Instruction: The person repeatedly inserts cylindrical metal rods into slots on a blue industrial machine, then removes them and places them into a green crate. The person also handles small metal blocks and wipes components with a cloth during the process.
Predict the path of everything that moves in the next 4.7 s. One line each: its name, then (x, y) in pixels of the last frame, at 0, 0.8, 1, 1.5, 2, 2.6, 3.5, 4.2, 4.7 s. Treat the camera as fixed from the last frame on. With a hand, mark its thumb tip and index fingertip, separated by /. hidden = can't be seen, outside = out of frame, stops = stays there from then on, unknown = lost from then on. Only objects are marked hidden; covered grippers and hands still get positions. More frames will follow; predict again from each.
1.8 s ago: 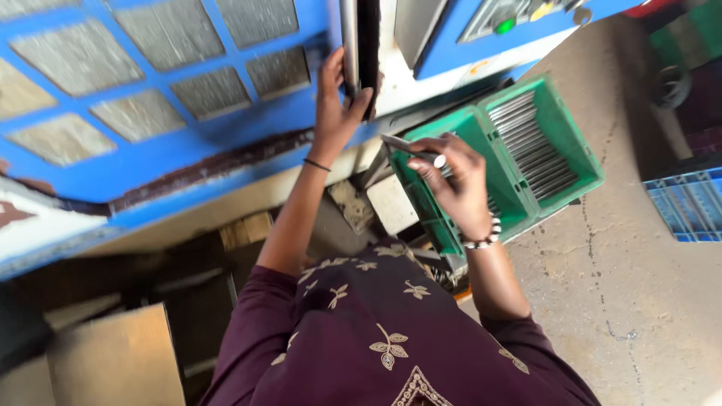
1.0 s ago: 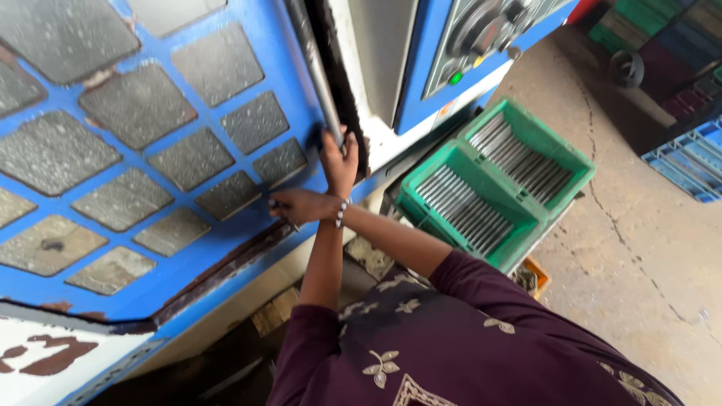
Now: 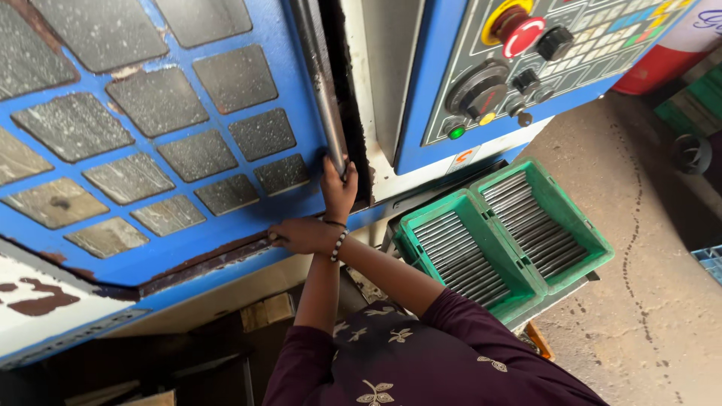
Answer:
blue sliding machine door with windows: (152, 147) (164, 159) (165, 164) (172, 163) stops
cylindrical metal rod: (274, 237) (286, 244) (285, 244) (288, 245) (291, 245) stops
right hand: (273, 245)/(273, 238) (283, 255)/(281, 245) (285, 250)/(291, 244) (290, 253)/(294, 244) (293, 253)/(296, 244) (295, 253)/(297, 245) stops

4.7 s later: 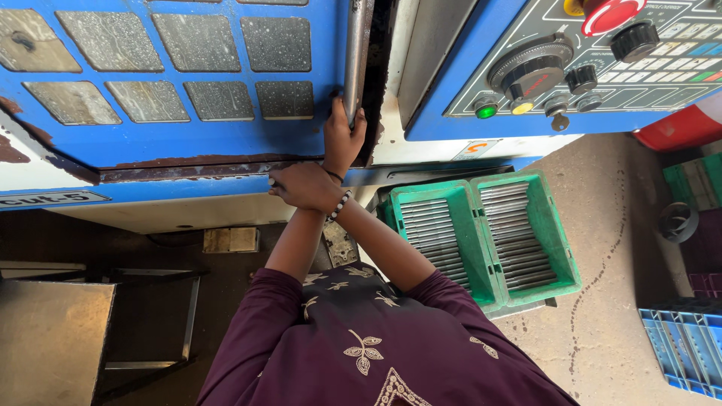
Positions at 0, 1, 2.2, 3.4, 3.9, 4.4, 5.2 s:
blue sliding machine door with windows: (165, 45) (166, 46) (177, 51) (138, 40) (110, 27) (95, 14) (90, 10)
cylindrical metal rod: (272, 183) (272, 182) (235, 160) (219, 181) (213, 188) (212, 193) (228, 204)
left hand: (361, 109)/(353, 102) (361, 109)/(351, 103) (367, 123)/(354, 102) (317, 127)/(309, 109) (305, 124)/(302, 107) (308, 124)/(303, 113) (312, 125)/(306, 114)
right hand: (271, 191)/(280, 185) (271, 191)/(280, 184) (227, 165)/(241, 167) (228, 184)/(211, 181) (226, 187)/(209, 187) (220, 192)/(210, 193) (244, 202)/(231, 202)

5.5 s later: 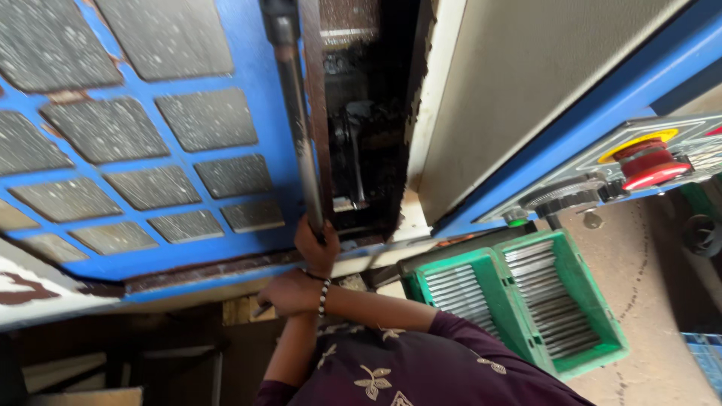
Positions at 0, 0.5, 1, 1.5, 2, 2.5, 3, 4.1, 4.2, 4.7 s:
blue sliding machine door with windows: (118, 158) (142, 171) (182, 173) (182, 173) (206, 170) (220, 164) (196, 161) (198, 152) (198, 153) (204, 157)
cylindrical metal rod: (264, 307) (260, 314) (257, 312) (258, 301) (285, 280) (309, 268) (305, 275) (302, 241) stops
left hand: (328, 220)/(316, 212) (324, 219)/(311, 212) (323, 219)/(306, 211) (330, 220)/(316, 212) (368, 216)/(357, 204) (394, 215)/(382, 199) (395, 215)/(381, 199) (400, 220)/(390, 208) stops
right hand: (279, 309)/(266, 306) (277, 309)/(263, 311) (277, 308)/(261, 308) (279, 300)/(256, 295) (300, 283)/(284, 275) (319, 275)/(304, 263) (313, 277)/(297, 277) (290, 242)/(295, 242) (292, 237)/(297, 243) (297, 230)/(296, 244)

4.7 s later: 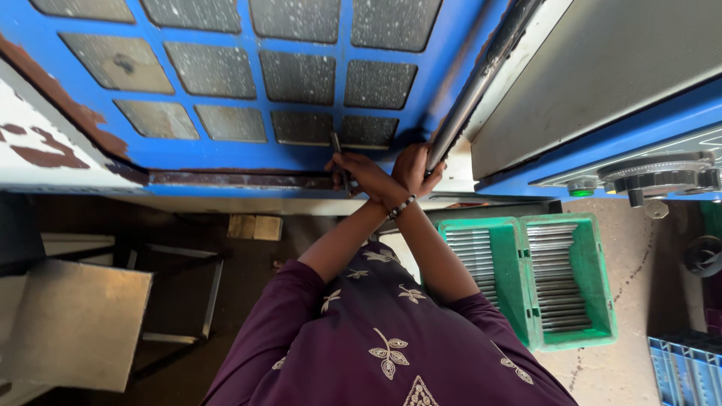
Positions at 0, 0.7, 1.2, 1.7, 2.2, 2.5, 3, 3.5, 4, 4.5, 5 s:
blue sliding machine door with windows: (254, 51) (283, 115) (286, 138) (342, 155) (350, 149) (351, 151) (350, 149) (353, 146) (351, 150) (322, 146) (250, 128)
cylindrical metal rod: (341, 164) (354, 162) (347, 170) (345, 178) (366, 169) (353, 177) (353, 173) (344, 178) (354, 168) (344, 176) (331, 156)
right hand: (336, 154)/(330, 170) (353, 158)/(341, 167) (343, 167)/(338, 173) (347, 174)/(342, 177) (374, 162)/(360, 163) (357, 168)/(348, 173) (357, 168)/(349, 168) (342, 176)/(340, 176) (352, 163)/(347, 165) (341, 174)/(337, 172) (324, 160)/(321, 152)

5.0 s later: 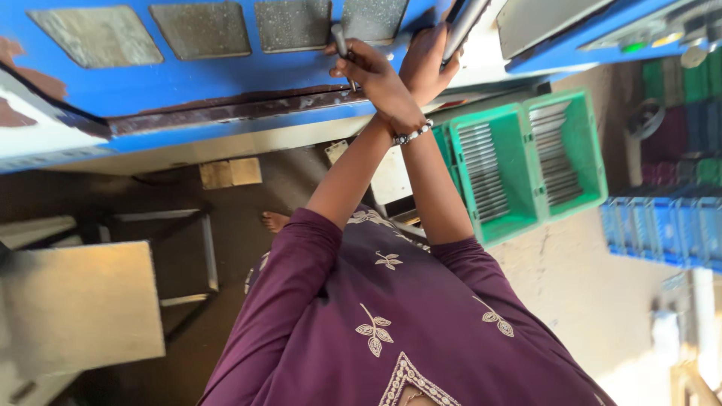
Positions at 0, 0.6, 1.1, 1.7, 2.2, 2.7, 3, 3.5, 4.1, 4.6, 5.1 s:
blue sliding machine door with windows: (226, 39) (124, 0) (63, 7) (37, 17) (43, 43) (51, 45) (51, 51) (40, 53) (40, 73) (23, 88) outside
cylindrical metal rod: (344, 56) (213, 99) (138, 138) (279, 74) outside outside outside outside outside outside outside
left hand: (459, 54)/(448, 29) (339, 67)/(324, 49) (234, 67)/(223, 61) (178, 70)/(168, 70) (89, 73)/(77, 63) (88, 78)/(76, 67) (91, 80)/(78, 72) (88, 79)/(76, 72) (86, 81)/(78, 76) (89, 87)/(82, 84) (86, 82)/(82, 81)
right hand: (338, 63)/(330, 54) (193, 94)/(195, 99) (113, 132)/(110, 136) (232, 49)/(235, 76) outside outside outside outside outside outside outside

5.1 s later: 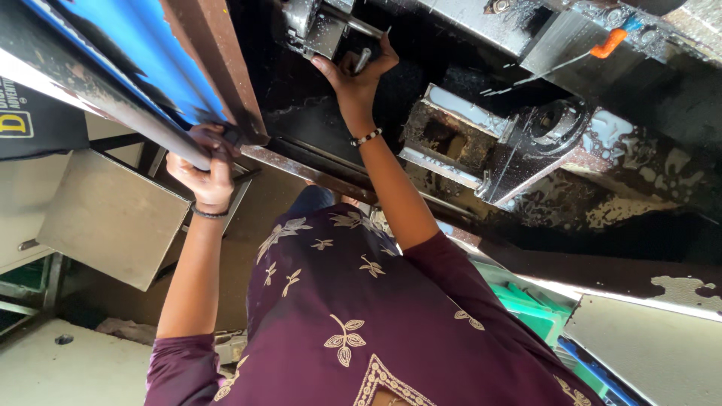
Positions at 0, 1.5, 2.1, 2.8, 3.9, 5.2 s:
blue sliding machine door with windows: (141, 56) (258, 141) (324, 124) (399, 165) stops
machined cylindrical metal rod: (362, 61) outside (397, 350) (378, 333) (85, 331) hidden
left hand: (216, 142)/(213, 143) (268, 128)/(266, 102) (370, 177)/(357, 152) (244, 338)/(248, 330) (101, 404)/(103, 398) outside
right hand: (319, 62)/(379, 34) (601, 389)/(602, 383) (397, 359)/(397, 343) (378, 332)/(371, 313) (90, 328)/(97, 323) outside

